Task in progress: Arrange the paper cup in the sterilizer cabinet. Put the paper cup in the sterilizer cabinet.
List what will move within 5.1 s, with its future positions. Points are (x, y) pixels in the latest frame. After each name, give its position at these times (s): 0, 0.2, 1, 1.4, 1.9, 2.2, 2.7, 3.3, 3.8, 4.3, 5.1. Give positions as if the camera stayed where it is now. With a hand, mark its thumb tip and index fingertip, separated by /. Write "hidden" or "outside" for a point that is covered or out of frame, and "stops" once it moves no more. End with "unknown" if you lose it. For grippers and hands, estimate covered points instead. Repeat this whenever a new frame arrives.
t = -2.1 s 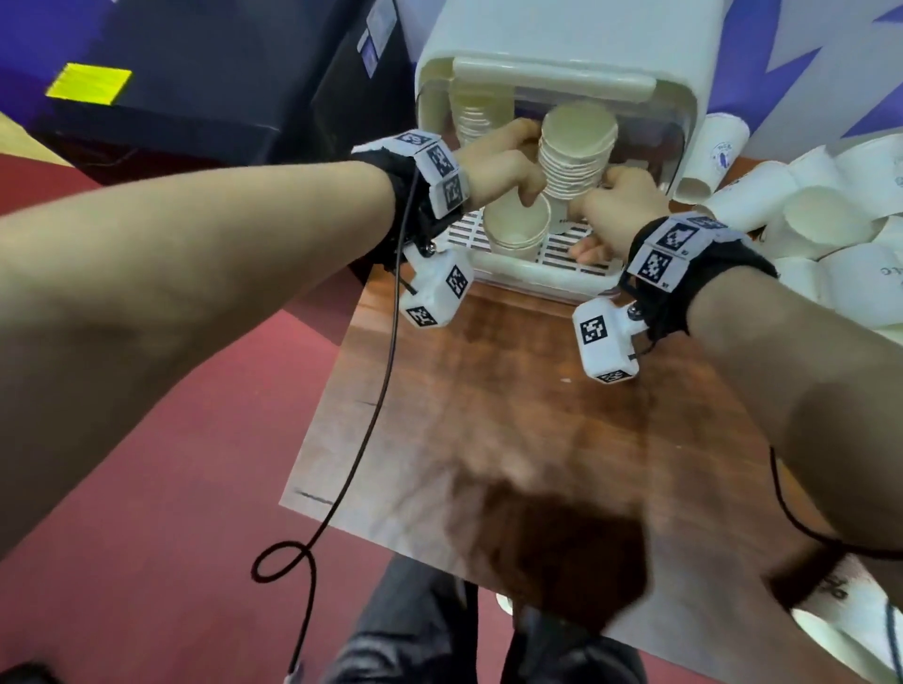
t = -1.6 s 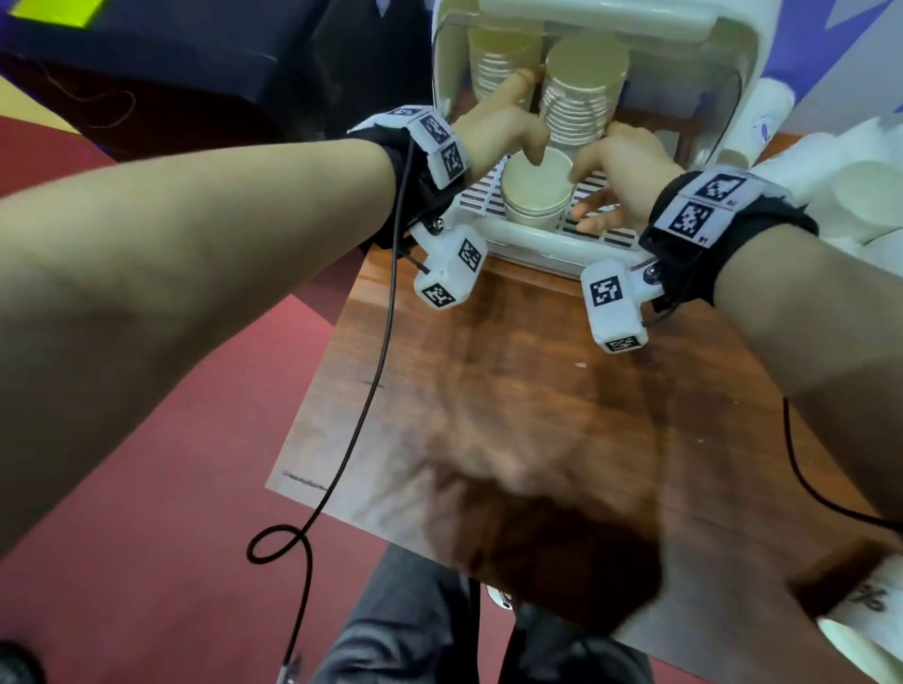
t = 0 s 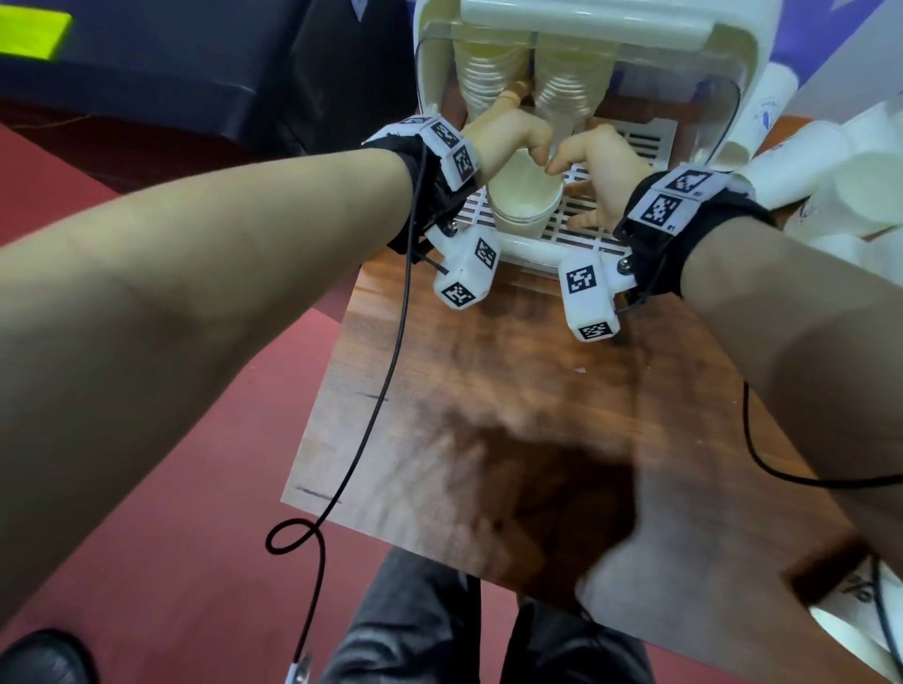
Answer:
white paper cup: hidden hidden outside outside outside outside (571, 427) (362, 236) (430, 65) (506, 106) (527, 164)
paper cup with percent sign: hidden hidden outside outside outside outside outside (622, 300) (550, 148) hidden hidden

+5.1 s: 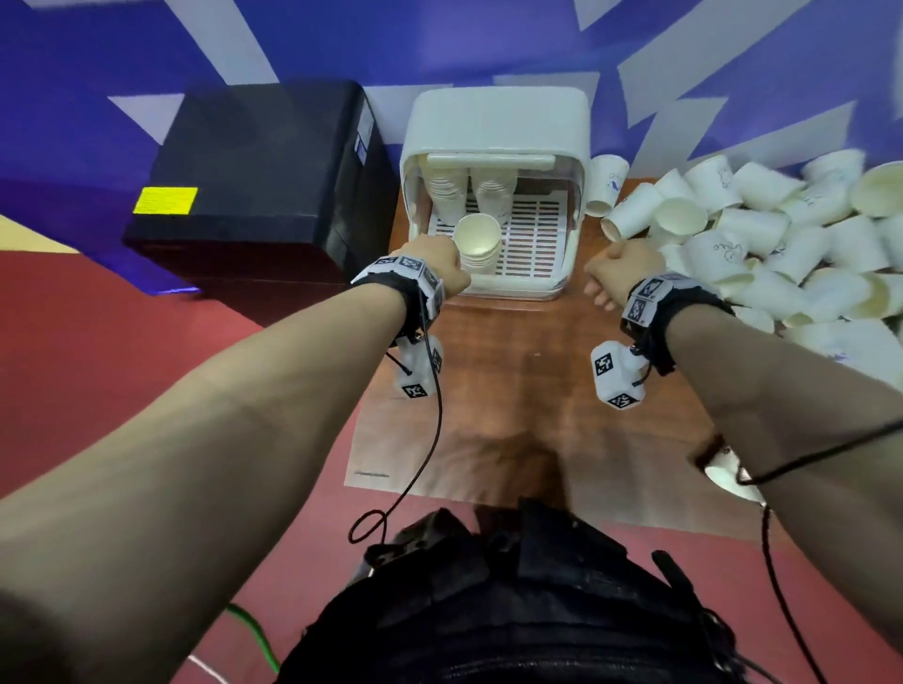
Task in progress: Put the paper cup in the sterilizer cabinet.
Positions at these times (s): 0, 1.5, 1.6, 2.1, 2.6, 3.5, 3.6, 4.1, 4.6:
white paper cup with black print: hidden (742, 457) (745, 458) (702, 506) (524, 308) (467, 206) (471, 212) (471, 229) hidden
white paper cup: hidden (779, 462) (779, 461) (774, 507) (631, 313) (533, 216) (533, 215) (513, 199) (471, 221)
left hand: (462, 279)/(445, 286) (739, 490)/(757, 422) (736, 487)/(762, 423) (684, 497)/(675, 487) (497, 319)/(481, 309) (441, 205)/(434, 224) (443, 212)/(432, 229) (436, 222)/(418, 233) (428, 233)/(409, 239)
right hand: (593, 264)/(588, 275) (761, 503)/(769, 445) (761, 503)/(769, 445) (808, 500)/(776, 471) (664, 307)/(685, 313) (565, 209)/(566, 212) (565, 208)/(567, 211) (551, 197)/(540, 203) (503, 200)/(511, 221)

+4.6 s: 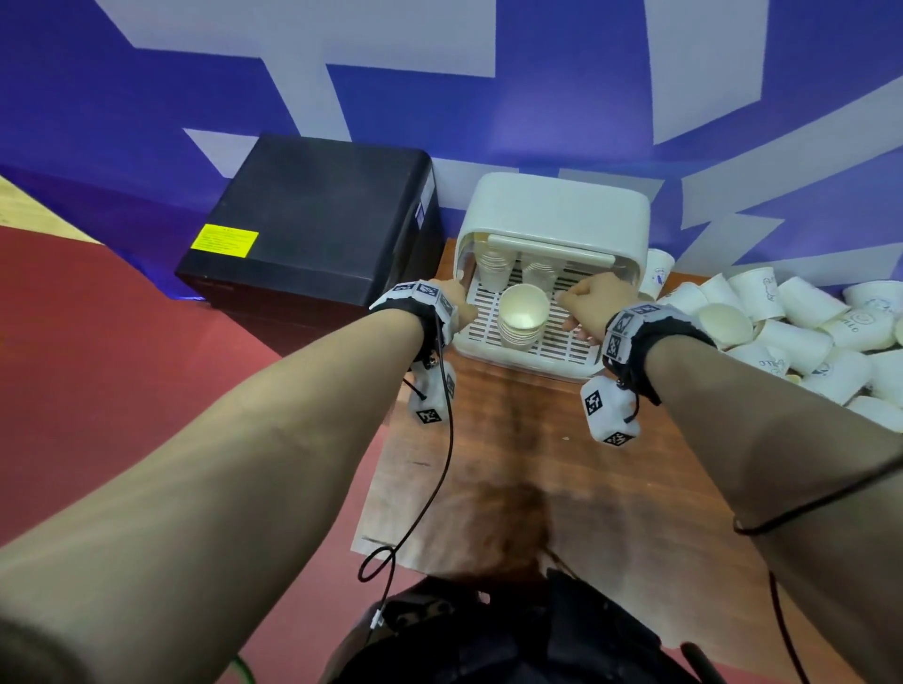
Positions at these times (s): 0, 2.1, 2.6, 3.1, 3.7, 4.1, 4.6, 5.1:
paper cup with blue logo: hidden (898, 498) outside outside (606, 185) (526, 292) (529, 300) (518, 309)
paper cup with HELLO smiley: hidden outside outside outside (713, 219) (587, 308) (587, 341) (569, 290)
left hand: (476, 308)/(456, 310) (870, 470)/(864, 467) outside outside (566, 173)/(574, 176) (509, 290)/(509, 290) (528, 312)/(513, 309) (489, 270)/(494, 259)
right hand: (559, 293)/(563, 311) outside outside outside (800, 175)/(777, 182) (629, 283)/(627, 285) (629, 334)/(635, 337) (608, 282)/(609, 284)

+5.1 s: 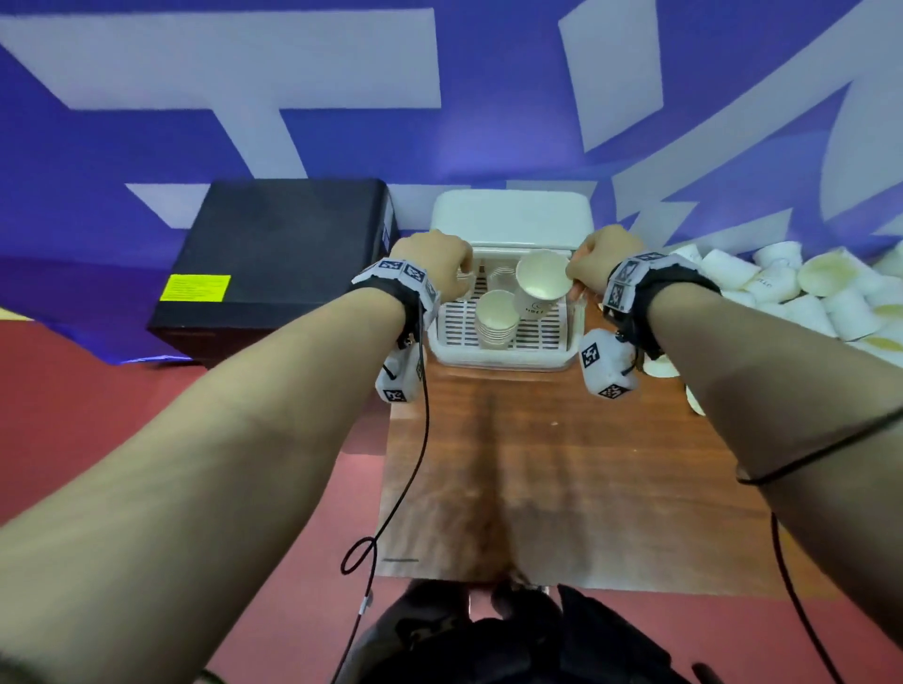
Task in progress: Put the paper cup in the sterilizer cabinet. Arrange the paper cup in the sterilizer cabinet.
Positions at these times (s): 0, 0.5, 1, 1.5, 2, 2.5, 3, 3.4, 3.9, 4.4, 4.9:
short stack of paper cups: (497, 320) (497, 320) (497, 320) (496, 314) (522, 308) (551, 287) (549, 271) (549, 269) (549, 274) stops
paper cup with HELLO smiley: (540, 282) (495, 301) (498, 307) hidden hidden hidden hidden hidden hidden hidden hidden
left hand: (465, 276)/(466, 266) (432, 313)/(432, 305) (462, 335)/(450, 317) (495, 357)/(474, 316) (526, 358)/(510, 315) (549, 333)/(537, 294) (542, 325)/(525, 277) (543, 316)/(520, 274) (547, 318)/(522, 280) (599, 346)/(600, 321) (809, 388)/(816, 364)
right hand: (573, 271)/(573, 272) (525, 285)/(529, 299) (539, 329)/(541, 326) (509, 342)/(520, 318) (527, 337)/(540, 306) (547, 319)/(565, 290) (540, 300)/(574, 272) (547, 309)/(578, 270) (551, 315)/(567, 283) (634, 348)/(623, 330) outside/(902, 421)

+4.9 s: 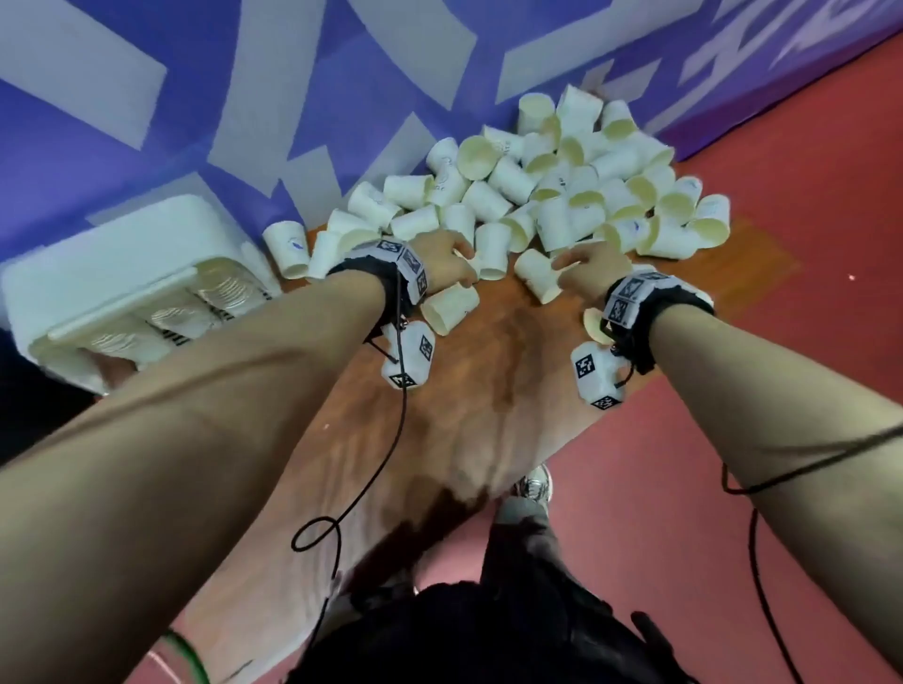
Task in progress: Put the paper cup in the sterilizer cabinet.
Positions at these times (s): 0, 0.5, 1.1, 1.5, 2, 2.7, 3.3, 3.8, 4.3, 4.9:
white paper cup: (598, 324) (598, 324) (607, 332) (548, 289) (245, 367) (198, 385) (196, 387) hidden hidden hidden
white paper cup with black print: hidden (688, 308) (670, 316) (626, 298) (363, 331) (234, 335) (192, 348) (175, 391) stops
left hand: (469, 284)/(471, 256) (572, 282)/(574, 267) (591, 317)/(591, 316) (544, 263)/(542, 257) (206, 378)/(207, 398) (142, 403)/(140, 414) (150, 404)/(151, 421) (134, 430)/(128, 450) (342, 351)/(330, 365) (422, 283)/(376, 273)
right hand: (559, 282)/(546, 269) (687, 274)/(685, 271) (662, 308)/(679, 302) (653, 276)/(645, 275) (385, 299)/(385, 298) (251, 319)/(246, 315) (195, 337)/(197, 332) (189, 350)/(200, 360) (483, 342)/(496, 347) (442, 323)/(447, 290)

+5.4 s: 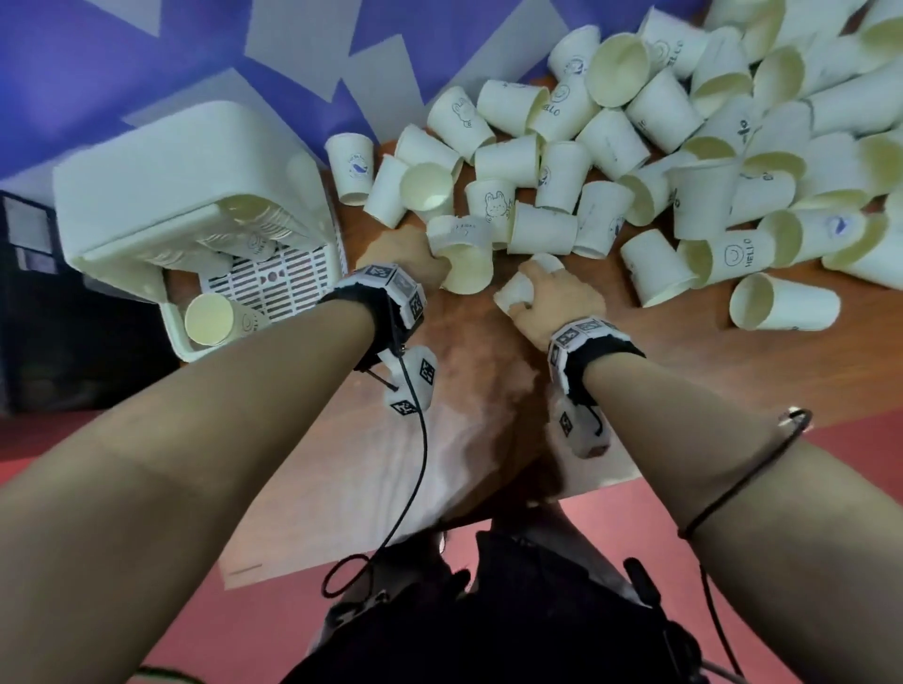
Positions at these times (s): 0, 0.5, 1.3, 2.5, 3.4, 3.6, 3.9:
paper cup with HELLO smiley: (461, 251) (234, 207) outside (140, 324) (158, 344) hidden hidden
white paper cup with small drawing: (525, 283) (335, 247) outside (151, 287) (154, 317) (151, 340) hidden
left hand: (438, 259)/(424, 259) (158, 181)/(147, 193) outside (124, 324)/(104, 331) (81, 357)/(70, 372) (83, 344)/(87, 350) (194, 296)/(189, 295)
right hand: (519, 301)/(525, 266) (386, 193)/(393, 211) outside (172, 255)/(178, 254) (167, 291)/(191, 296) (162, 292)/(196, 298) (319, 286)/(334, 300)

